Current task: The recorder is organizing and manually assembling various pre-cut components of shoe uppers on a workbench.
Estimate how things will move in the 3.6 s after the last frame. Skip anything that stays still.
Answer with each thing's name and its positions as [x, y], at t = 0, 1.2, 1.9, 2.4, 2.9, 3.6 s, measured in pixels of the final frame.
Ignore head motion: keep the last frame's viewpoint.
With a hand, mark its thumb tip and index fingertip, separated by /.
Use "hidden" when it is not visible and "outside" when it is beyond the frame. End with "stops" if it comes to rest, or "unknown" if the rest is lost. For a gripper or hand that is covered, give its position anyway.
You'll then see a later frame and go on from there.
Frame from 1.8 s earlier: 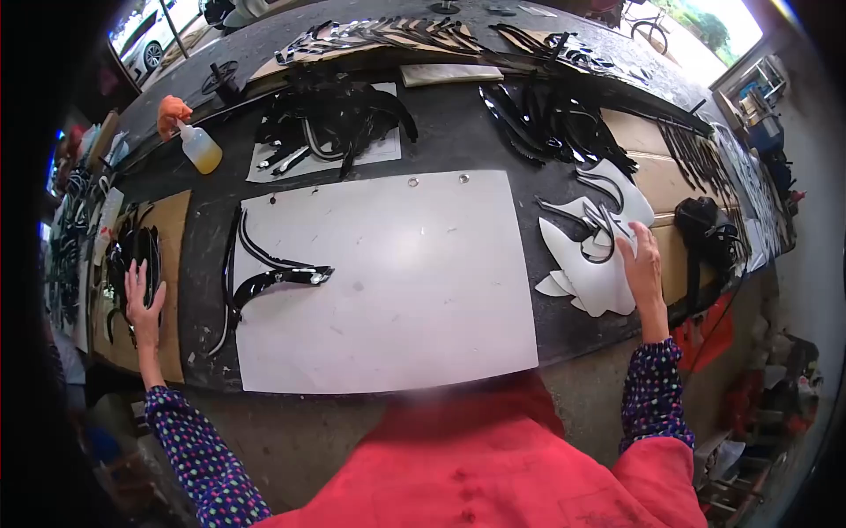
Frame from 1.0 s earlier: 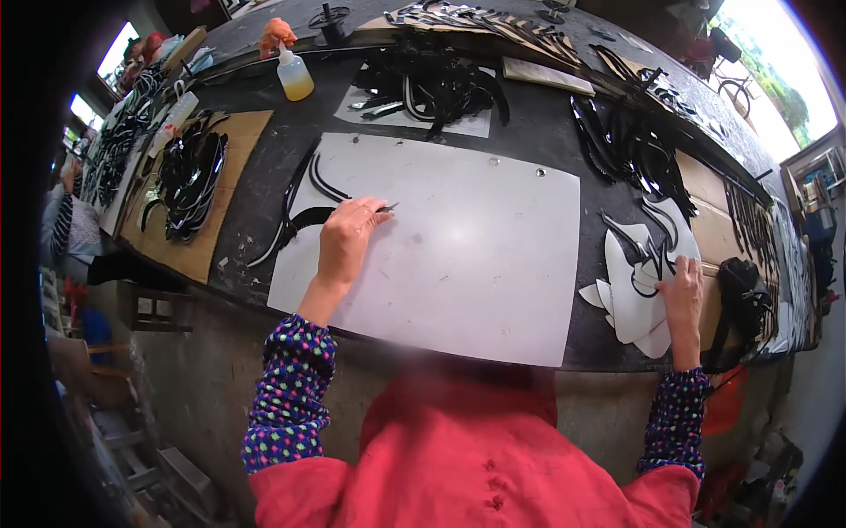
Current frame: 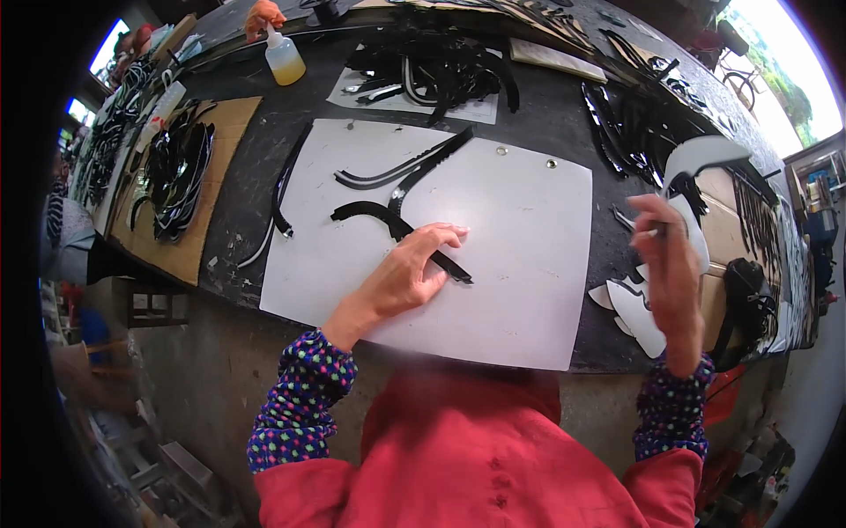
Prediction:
curved black trim strip: [398, 227] [390, 245] [385, 256] stops
black shoe upper panel with white backing: [687, 161] [527, 189] [540, 211] [541, 210] [541, 209] [533, 203]
left hand: [432, 266]/[459, 238] [439, 293]/[459, 276] [465, 295]/[472, 273] stops
right hand: [636, 232]/[635, 202] [511, 279]/[516, 276] [526, 271]/[530, 273] [522, 266]/[528, 269] [521, 267]/[527, 268] [522, 275]/[526, 273]

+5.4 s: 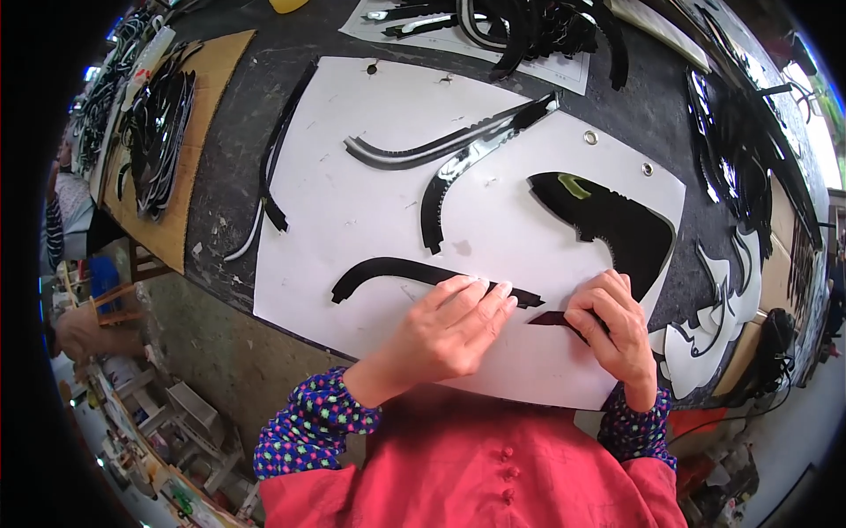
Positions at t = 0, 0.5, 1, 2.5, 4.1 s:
black shoe upper panel with white backing: [632, 231] [632, 229] [635, 230] [636, 234] [642, 247]
right hand: [570, 314]/[574, 310] [566, 307]/[573, 305] [563, 304]/[569, 302] [560, 305]/[564, 304] [558, 302]/[566, 292]

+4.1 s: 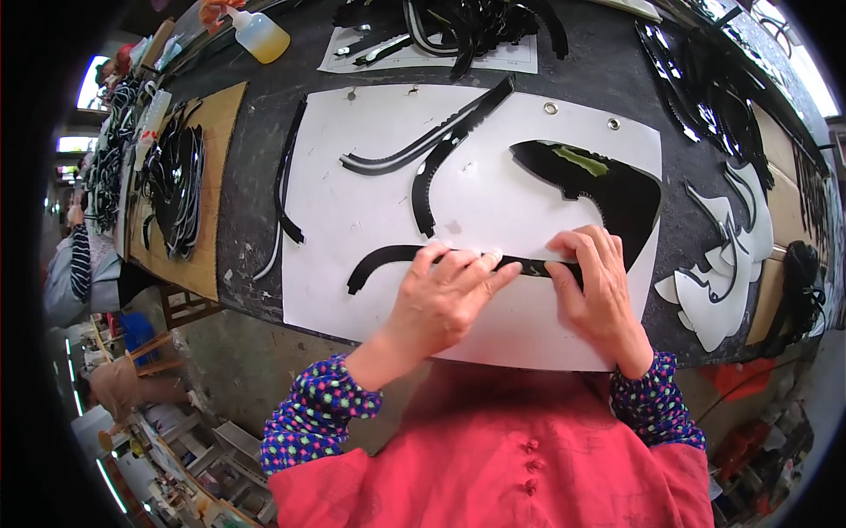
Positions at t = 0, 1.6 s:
black shoe upper panel with white backing: [621, 194] [584, 166]
left hand: [482, 287]/[510, 263] [466, 268]/[480, 252]
right hand: [554, 265]/[557, 252] [603, 162]/[601, 132]

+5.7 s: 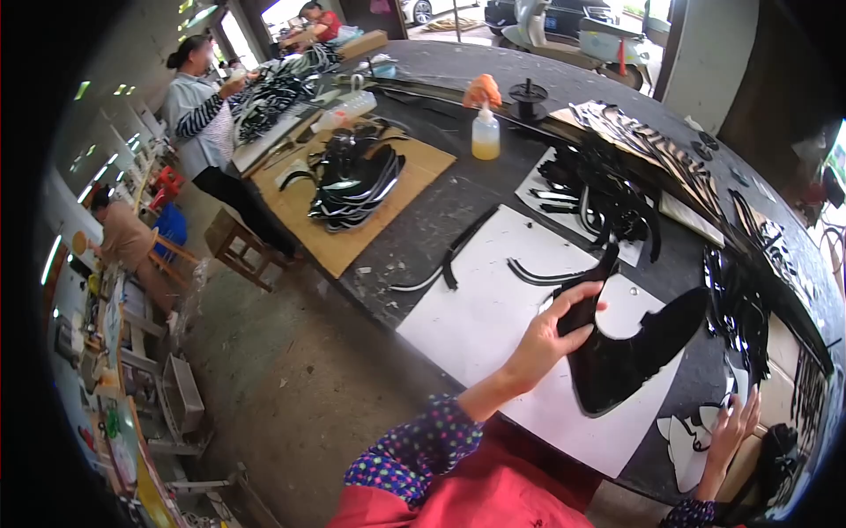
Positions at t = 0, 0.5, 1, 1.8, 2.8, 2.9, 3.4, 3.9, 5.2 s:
curved black trim strip: [573, 290] [573, 290] [592, 279] [611, 302] [568, 357] [557, 360] [520, 316] hidden [513, 330]
curved black trim strip with grey backing: [549, 279] [549, 279] [534, 287] [486, 245] [472, 235] stops
black shoe upper panel with white backing: [619, 367] [587, 378] [661, 371] [607, 385] [656, 358] [663, 343] [651, 361] [651, 367] [655, 357]
left hand: [595, 336]/[606, 291] [545, 330]/[548, 319] [579, 301]/[579, 286] [474, 254]/[493, 239] [537, 360]/[564, 351] [515, 350]/[546, 348] [515, 358]/[544, 349] [531, 351]/[551, 343] [555, 348]/[572, 336]
right hand: [729, 411]/[737, 398] [565, 399]/[601, 363] [624, 387]/[635, 356] [618, 320]/[619, 314] [607, 380]/[616, 369] [632, 376]/[635, 362] [587, 377]/[597, 376] [582, 374]/[585, 366] [596, 373]/[604, 352]

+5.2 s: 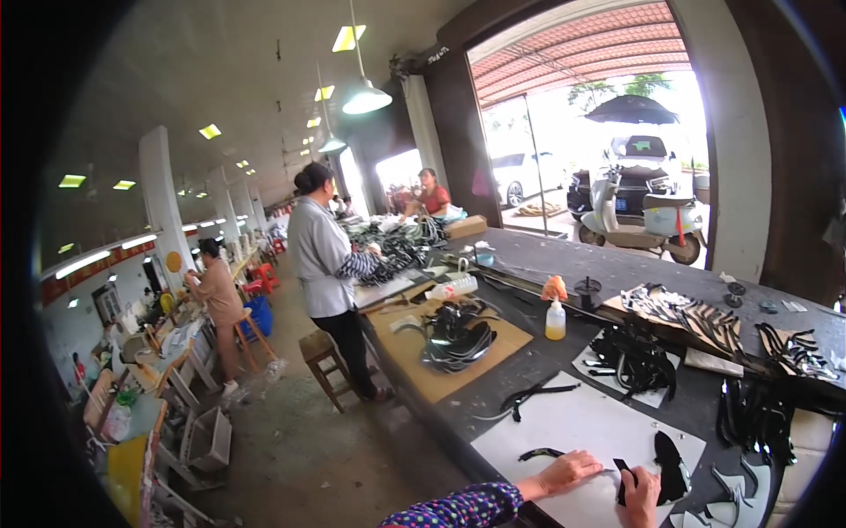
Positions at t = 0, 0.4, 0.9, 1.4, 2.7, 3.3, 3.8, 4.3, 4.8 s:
left hand: [588, 473]/[603, 464] [591, 482]/[601, 475] [580, 483]/[593, 476] [578, 492]/[592, 485] [577, 491]/[592, 484] [601, 488]/[606, 481] [596, 486]/[595, 483] [576, 491]/[587, 484] [575, 493]/[586, 487]
right hand: [621, 492]/[628, 474] [628, 480]/[627, 482] [636, 493]/[638, 491] [618, 498]/[622, 496] [619, 497]/[623, 496] [616, 498]/[622, 494] [623, 504]/[628, 503] [616, 495]/[620, 495] [615, 495]/[619, 495]

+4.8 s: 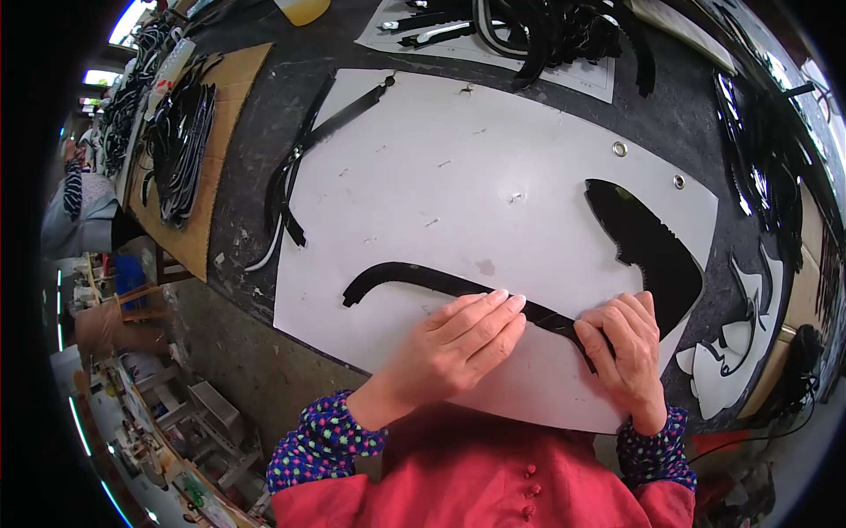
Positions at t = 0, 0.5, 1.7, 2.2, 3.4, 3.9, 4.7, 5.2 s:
curved black trim strip: [447, 282] [448, 284] [447, 284] [451, 280] [470, 248] [306, 200] hidden hidden
curved black trim strip with grey backing: [317, 133] [317, 133] [317, 133] [317, 133] [317, 133] [317, 133] [317, 133] [312, 104]
stack of white-backed shoe upper panels: [730, 354] [730, 354] [730, 354] [730, 354] [730, 354] [730, 354] [721, 348] [729, 407]
left hand: [498, 334]/[515, 319] [501, 335]/[516, 322] [503, 337]/[542, 321] [504, 334]/[538, 314] [594, 378]/[613, 317] unknown
right hand: [578, 325]/[587, 326] [579, 323]/[587, 326] [576, 323]/[586, 327] [576, 318]/[586, 325] [680, 269]/[709, 248] [667, 469]/[706, 416] [746, 350]/[768, 344] [779, 390]/[798, 341]

